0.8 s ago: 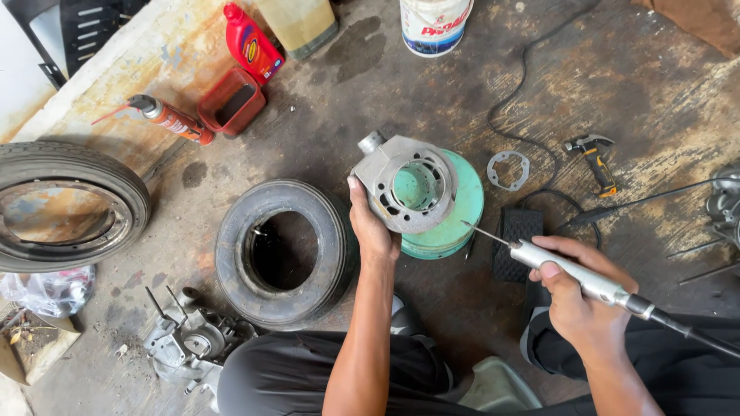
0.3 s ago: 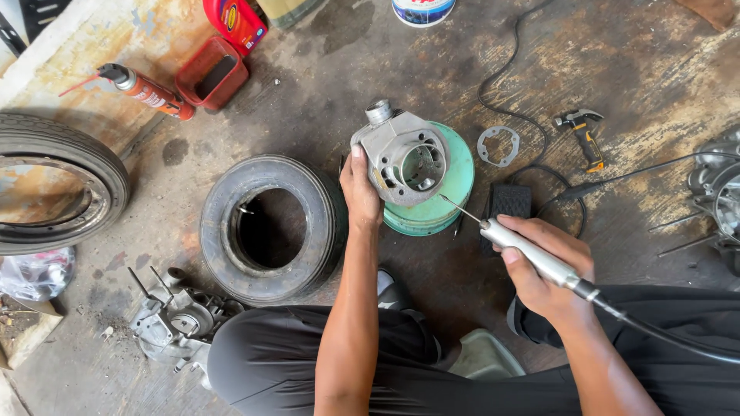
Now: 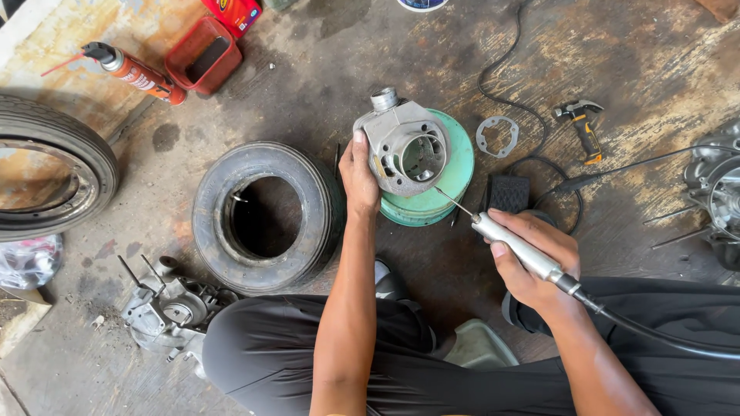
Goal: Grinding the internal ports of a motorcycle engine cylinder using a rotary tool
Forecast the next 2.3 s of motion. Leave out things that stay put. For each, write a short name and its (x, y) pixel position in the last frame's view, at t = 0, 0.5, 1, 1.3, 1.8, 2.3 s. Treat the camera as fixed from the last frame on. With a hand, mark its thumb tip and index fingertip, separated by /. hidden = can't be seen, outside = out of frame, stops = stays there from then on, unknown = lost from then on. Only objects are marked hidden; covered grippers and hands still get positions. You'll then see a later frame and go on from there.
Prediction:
silver rotary tool with flexible shaft: (521, 248) (515, 251) (513, 250) (509, 247) (501, 244) (500, 243)
right hand: (497, 236)/(493, 211) (491, 241)/(490, 214) (492, 239)/(488, 214) (485, 236)/(482, 211) (478, 233)/(475, 211) (478, 232)/(475, 210)

